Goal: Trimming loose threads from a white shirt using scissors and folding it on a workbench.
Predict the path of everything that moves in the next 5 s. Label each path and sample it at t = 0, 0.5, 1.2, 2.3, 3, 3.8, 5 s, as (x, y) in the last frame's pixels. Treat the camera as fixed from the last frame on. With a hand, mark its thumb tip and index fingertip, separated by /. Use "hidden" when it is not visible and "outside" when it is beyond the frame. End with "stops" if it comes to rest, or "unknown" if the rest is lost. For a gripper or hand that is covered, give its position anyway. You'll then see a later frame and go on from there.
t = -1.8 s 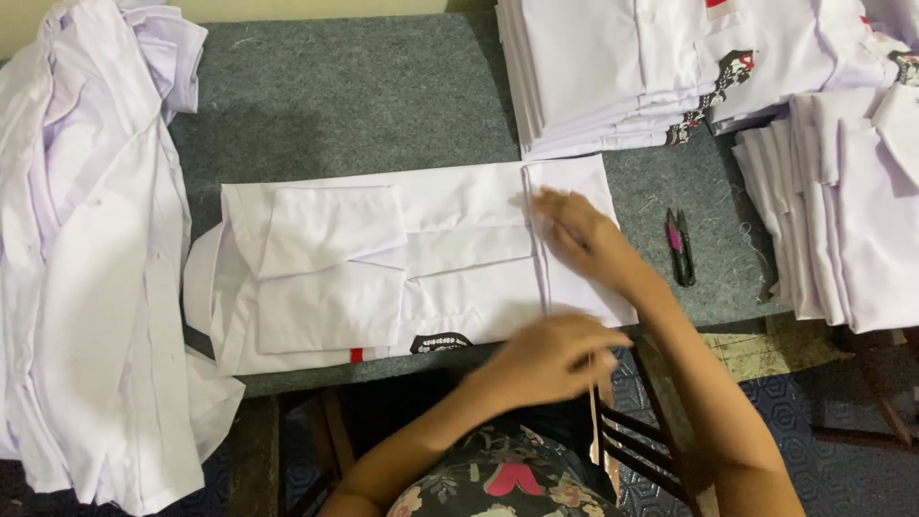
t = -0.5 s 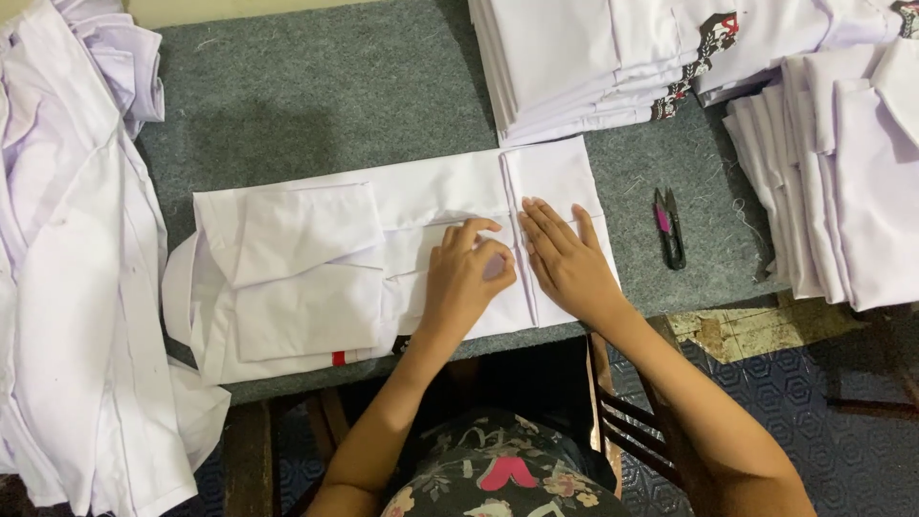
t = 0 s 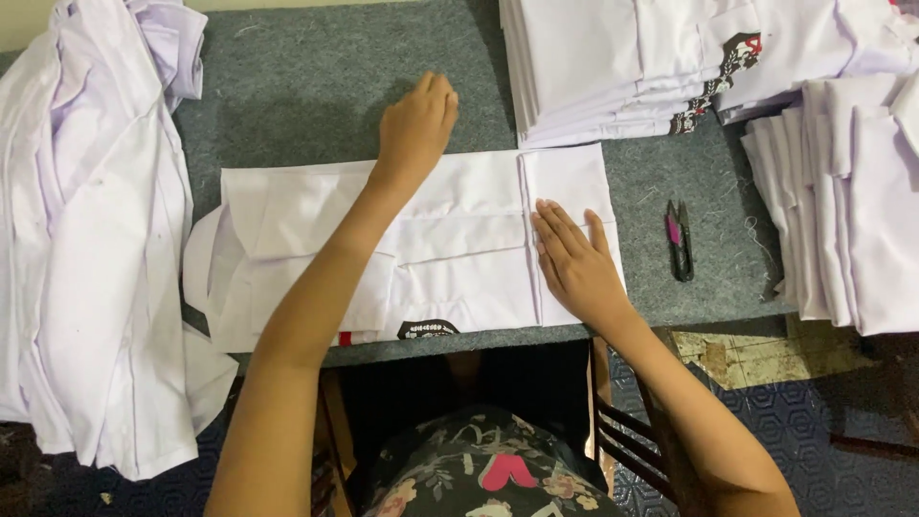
left hand: (449, 99)/(445, 108) (463, 164)/(471, 139) (527, 202)/(535, 155) (606, 208)/(620, 159) (605, 205)/(618, 161) (585, 200)/(604, 170) (588, 216)/(606, 172)
right hand: (540, 248)/(532, 213) (538, 247)/(530, 217) (538, 248)/(531, 217) (545, 259)/(596, 221) (557, 311)/(594, 265) (573, 219)/(594, 182) (565, 253)/(596, 212)

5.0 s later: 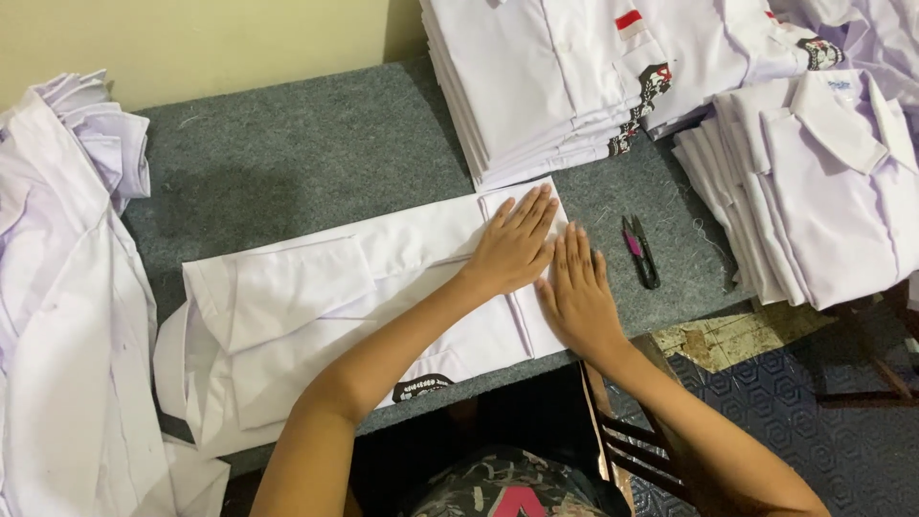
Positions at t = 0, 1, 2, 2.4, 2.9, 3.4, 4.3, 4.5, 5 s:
left hand: (549, 243)/(557, 200) (546, 231)/(552, 197) (535, 260)/(526, 225) (355, 313)/(339, 272) (281, 383)/(236, 344) (264, 366)/(231, 334) (238, 328)/(211, 297) (240, 325)/(216, 297) (255, 310)/(242, 272)
right hand: (536, 283)/(556, 239) (544, 254)/(553, 214) (493, 339)/(481, 294) (381, 338)/(377, 289) (383, 395)/(372, 347) (336, 395)/(315, 373) (279, 392)/(252, 361) (285, 405)/(262, 369) (334, 393)/(302, 374)

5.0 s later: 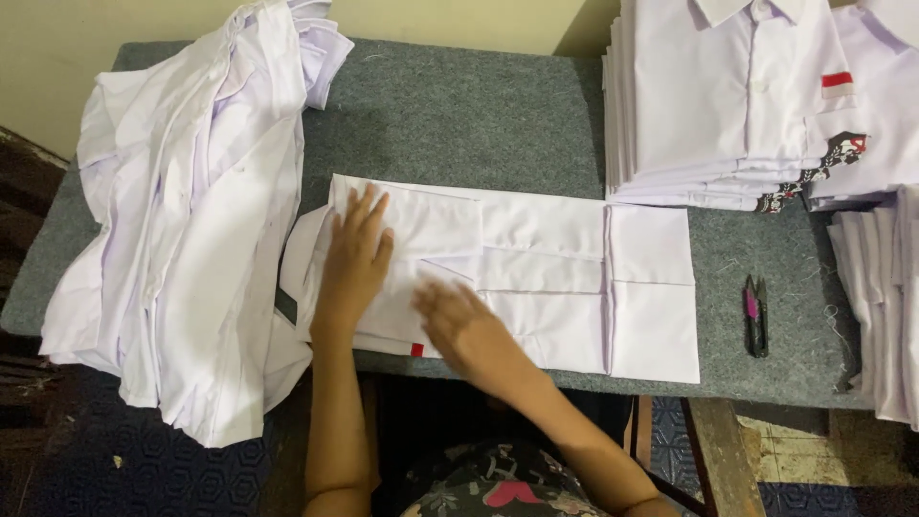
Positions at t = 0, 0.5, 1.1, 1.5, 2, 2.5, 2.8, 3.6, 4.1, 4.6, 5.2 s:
left hand: (389, 232)/(388, 196) (419, 260)/(419, 227) (458, 279)/(472, 246) (538, 308)/(543, 273) (464, 297)/(484, 271) (345, 313)/(350, 289) (333, 292)/(340, 267) (410, 214)/(380, 187) (462, 240)/(441, 195) (676, 321)/(658, 272) (703, 301)/(671, 257)
right hand: (427, 329)/(409, 302) (438, 346)/(434, 303) (559, 350)/(541, 320) (527, 350)/(518, 318) (645, 359)/(636, 338) (683, 341)/(692, 320) (684, 328)/(699, 305) (671, 299)/(694, 284) (669, 299)/(692, 283) (678, 290)/(691, 273) (677, 291)/(685, 274)

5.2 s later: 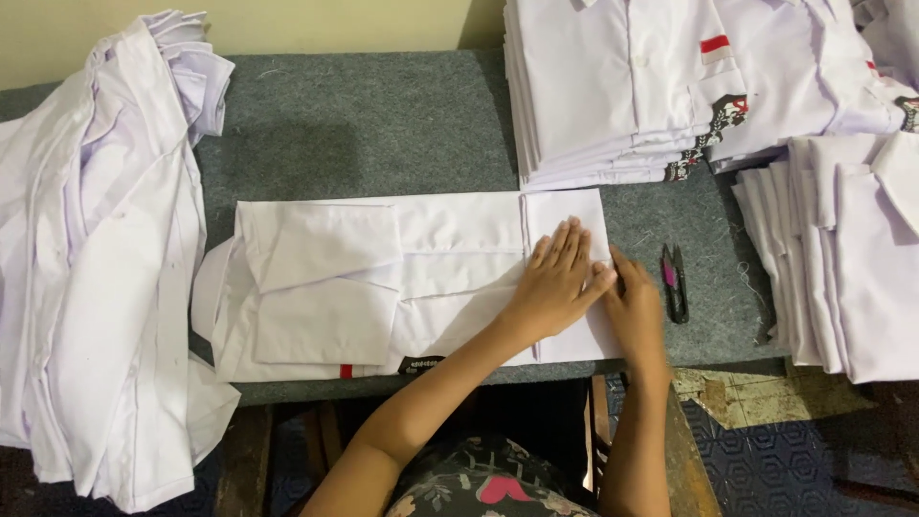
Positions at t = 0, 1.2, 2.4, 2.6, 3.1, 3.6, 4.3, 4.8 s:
white collared shirt with badge: (412, 284) (376, 276) (328, 275) (329, 275) (326, 281) (328, 284) (318, 283) (353, 280)
left hand: (615, 281)/(588, 239) (501, 224)/(515, 207) (225, 296)/(270, 256) (206, 309)/(253, 264) (180, 341)/(221, 312) (217, 358)/(215, 370) (199, 356)/(218, 357) (232, 287)/(227, 282)
right hand: (598, 272)/(607, 252) (515, 261)/(530, 215) (235, 294)/(246, 253) (239, 291)/(246, 253) (242, 304)/(244, 262) (249, 304)/(247, 264) (362, 186)/(388, 200) (451, 248)/(466, 265)

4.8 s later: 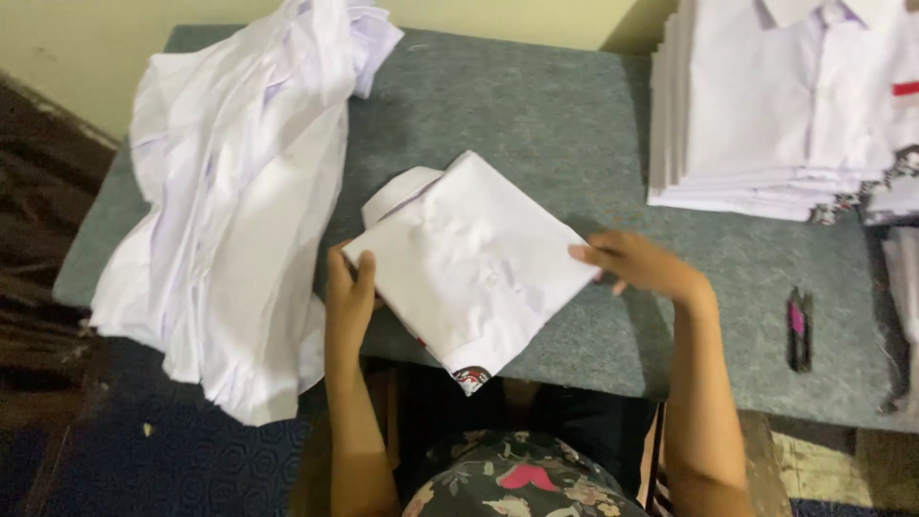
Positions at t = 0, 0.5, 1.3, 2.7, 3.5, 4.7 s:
white collared shirt with badge: (470, 264) (576, 278) (568, 276) (556, 282) stops
left hand: (368, 248)/(355, 242) (502, 193)/(503, 174) (464, 329)/(465, 337) (464, 329)/(443, 324) (460, 279)/(446, 268) (527, 229)/(506, 188)
right hand: (573, 253)/(579, 272) (671, 366)/(674, 390) (658, 361)/(657, 355) (638, 365)/(646, 365) (662, 320)/(675, 312) (596, 233)/(616, 206)

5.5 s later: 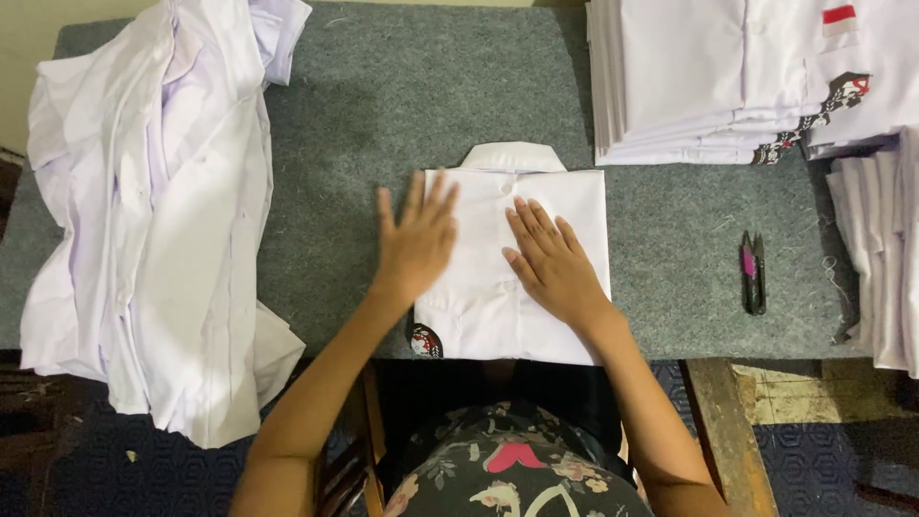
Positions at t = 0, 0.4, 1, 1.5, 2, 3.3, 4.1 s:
left hand: (455, 226)/(459, 186) (455, 248)/(468, 210) (450, 245)/(466, 212) (407, 227)/(411, 215) (404, 235)/(397, 249) (421, 170)/(424, 176) (537, 226)/(546, 181)
right hand: (506, 255)/(508, 214) (507, 254)/(509, 214) (508, 254)/(509, 214) (507, 255)/(509, 214) (505, 255)/(509, 215) (506, 256)/(508, 215) (546, 222)/(571, 181)

